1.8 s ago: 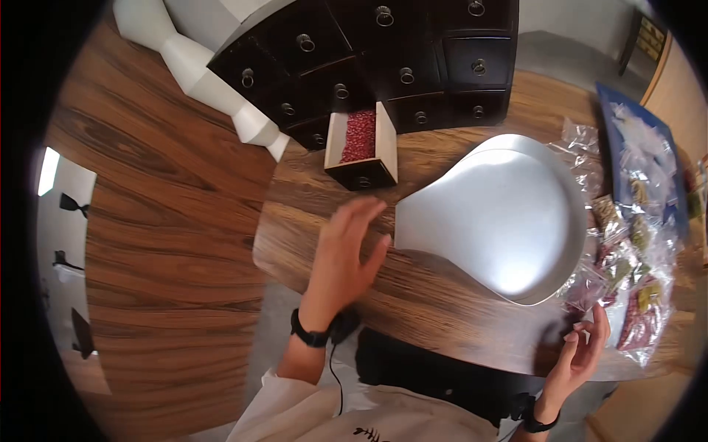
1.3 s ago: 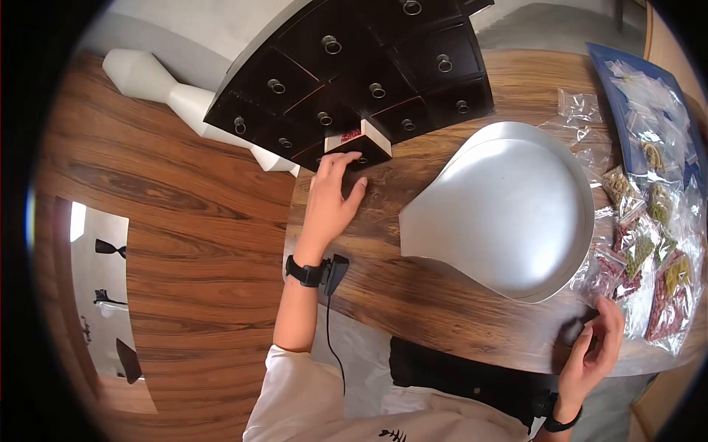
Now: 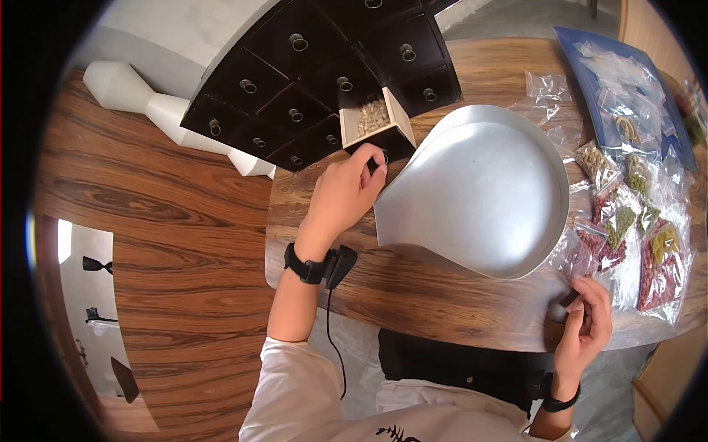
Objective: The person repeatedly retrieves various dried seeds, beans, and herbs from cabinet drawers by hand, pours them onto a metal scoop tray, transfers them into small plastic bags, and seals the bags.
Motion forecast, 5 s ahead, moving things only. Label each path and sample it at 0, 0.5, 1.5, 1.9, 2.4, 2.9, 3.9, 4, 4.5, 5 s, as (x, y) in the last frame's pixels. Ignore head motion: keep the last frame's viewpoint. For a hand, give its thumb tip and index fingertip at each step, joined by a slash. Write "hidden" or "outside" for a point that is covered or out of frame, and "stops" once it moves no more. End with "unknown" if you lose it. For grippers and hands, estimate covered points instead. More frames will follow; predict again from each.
black drawer of tan seeds: (378, 133) (384, 149) stops
small clear zip bag: (573, 257) (573, 257) (573, 257) (573, 257) (573, 257) (573, 257) (487, 331) (486, 329) (505, 316) (507, 310)
handful of tan seeds: hidden hidden hidden (350, 98) (468, 204) (468, 213) stops
left hand: (381, 170)/(377, 162) (382, 116)/(374, 116) (392, 96)/(384, 117) (368, 82)/(365, 107) (486, 191)/(463, 219) (471, 191)/(474, 200) (456, 338)/(470, 307) (455, 338)/(472, 308) (481, 328)/(495, 296) (479, 322)/(490, 300)
right hand: (581, 301)/(577, 284) (579, 299)/(574, 285) (575, 298)/(568, 290) (577, 298)/(569, 291) (576, 300)/(569, 293) (576, 301)/(568, 293) (520, 347)/(507, 348) (524, 345)/(511, 343) (535, 328)/(528, 321) (515, 326)/(525, 311)

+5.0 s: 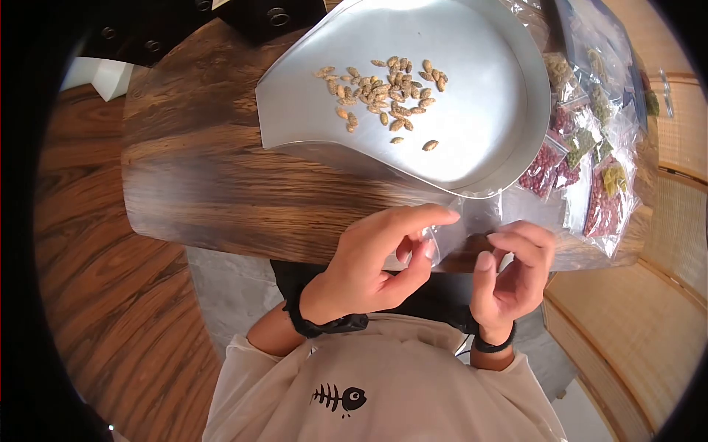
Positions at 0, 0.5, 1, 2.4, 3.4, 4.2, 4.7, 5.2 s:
metal scoop tray: (418, 91) (418, 91) (418, 91) (418, 91) (418, 91) (418, 91) (419, 81) (477, 85)
small clear zip bag: (462, 229) (448, 223) (451, 228) (435, 258) (467, 278) (438, 269) (380, 202) (396, 205)
handful of tan seeds: (387, 94) (387, 94) (387, 94) (387, 94) (387, 94) (387, 94) (387, 94) (458, 88)
left hand: (423, 246)/(446, 215) (442, 255)/(471, 223) (436, 257)/(468, 247) (431, 244)/(409, 214) (459, 295)/(481, 262) (447, 295)/(456, 244) (399, 227)/(393, 165) (407, 229)/(402, 169)
right hand: (474, 250)/(492, 232) (423, 266)/(443, 232) (442, 255)/(458, 247) (424, 267)/(438, 276) (463, 272)/(492, 262) (472, 267)/(492, 246) (499, 173)/(526, 143) (556, 201)/(573, 163)

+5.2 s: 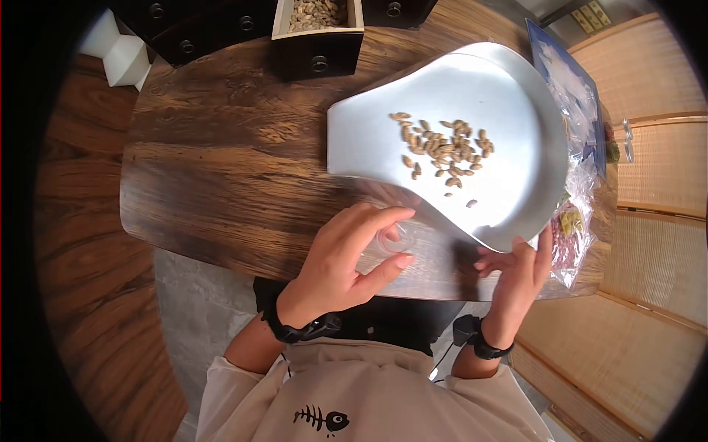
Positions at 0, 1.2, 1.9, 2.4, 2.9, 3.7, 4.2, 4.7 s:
metal scoop tray: (461, 146) (515, 170) (537, 166) (548, 165) (547, 166) (550, 165) hidden hidden
small clear zip bag: (392, 240) (370, 225) (375, 226) (379, 225) (377, 225) (379, 223) (377, 216) (382, 227)
handful of tan seeds: (448, 149) (479, 212) (469, 230) (466, 235) (438, 230) (458, 237) hidden hidden
left hand: (409, 256)/(411, 210) (391, 233)/(381, 188) (396, 236)/(387, 189) (401, 241)/(392, 195) (403, 239)/(391, 199) (402, 239)/(390, 193) (397, 233)/(385, 189) (405, 247)/(392, 200)
right hand: (519, 238)/(534, 209) (566, 273)/(587, 243) (578, 285)/(590, 258) (588, 309)/(602, 277) (587, 311)/(600, 280) (593, 308)/(606, 275) unknown

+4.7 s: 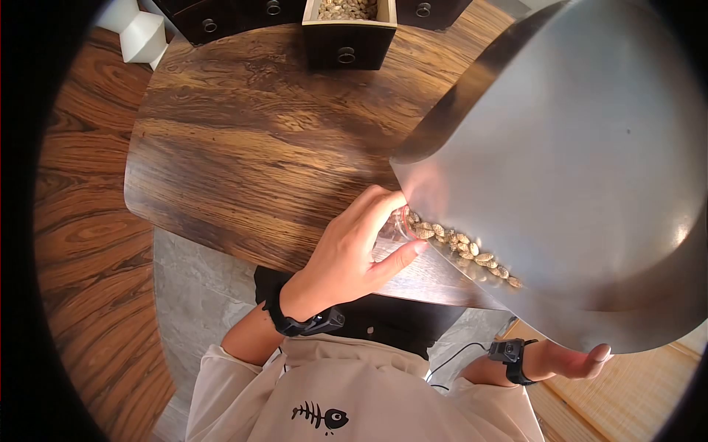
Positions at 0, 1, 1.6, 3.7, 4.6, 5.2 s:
metal scoop tray: hidden hidden hidden (569, 177) (498, 150) (500, 157)
small clear zip bag: (398, 228) (407, 233) (404, 231) (365, 214) (406, 241) (400, 269)
handful of tan seeds: hidden (440, 236) (409, 230) (362, 215) (409, 241) (401, 269)
left hand: (419, 250)/(410, 201) (426, 253)/(422, 198) (423, 255)/(416, 200) (388, 233)/(381, 173) (432, 269)/(433, 202) (436, 286)/(430, 231)

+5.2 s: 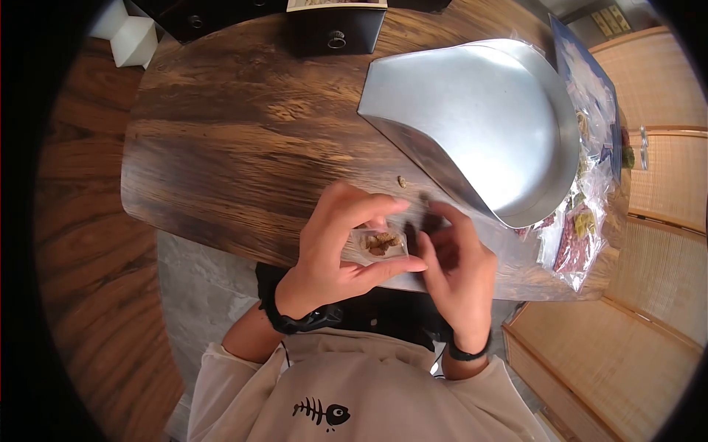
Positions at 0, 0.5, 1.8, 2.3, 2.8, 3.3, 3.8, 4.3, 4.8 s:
small clear zip bag: (379, 243) (377, 237) (392, 237) (394, 238) (395, 238) (408, 258) (414, 251) (416, 249) (420, 238)
handful of tan seeds: (381, 243) (377, 236) (385, 239) (387, 240) (387, 240) (396, 246) (405, 252) (414, 258) (415, 246)
single tan seed: (402, 181) hidden (408, 231) (408, 232) hidden hidden hidden hidden hidden
left hand: (420, 262)/(406, 201) (421, 258)/(407, 199) (407, 239)/(422, 202) (406, 242)/(424, 204) (408, 244)/(425, 205) (421, 267)/(424, 242) (421, 260)/(422, 239) (407, 241)/(404, 236) (409, 232)/(404, 225)
right hand: (422, 238)/(435, 206) (408, 209)/(418, 199) (409, 240)/(422, 223) (407, 244)/(418, 220) (420, 244)/(432, 227) (431, 257)/(448, 253) (433, 245)/(449, 244) (436, 240)/(448, 239) (445, 233)/(452, 233)

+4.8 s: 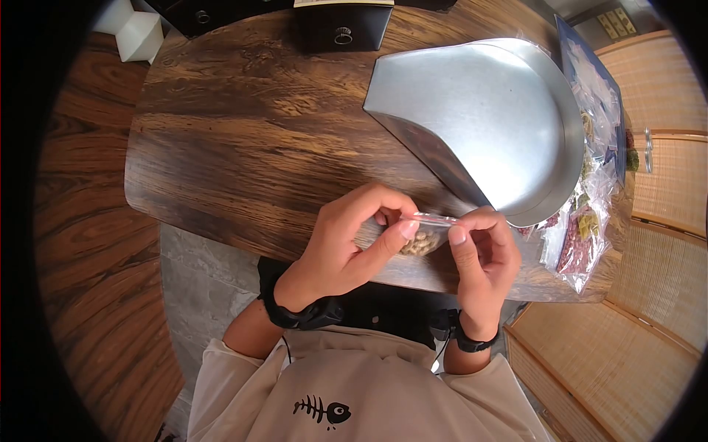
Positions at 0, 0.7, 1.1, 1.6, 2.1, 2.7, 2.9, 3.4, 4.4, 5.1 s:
black drawer of tan seeds: (343, 21) (343, 21) (343, 21) (343, 21) (343, 21) outside outside outside stops
empty black drawer: (424, 3) (424, 3) (424, 3) (424, 3) (424, 3) (424, 3) (424, 3) outside outside outside
small clear zip bag: (424, 234) (424, 230) (407, 244) (448, 259) (593, 257) (600, 202) stops
handful of tan seeds: (419, 242) (420, 237) (405, 250) (449, 259) (588, 262) hidden hidden hidden hidden hidden
left hand: (413, 227)/(409, 221) (414, 222)/(408, 216) (418, 243)/(417, 236) (423, 253)/(424, 249) (412, 238)/(413, 239) (370, 42)/outside (393, 17)/outside (432, 31)/outside (463, 52)/(438, 35) outside
right hand: (449, 229)/(455, 229) (452, 228)/(458, 230) (429, 242)/(439, 241) (468, 263)/(477, 264) (615, 259)/(610, 258) (521, 248)/(521, 255) stops

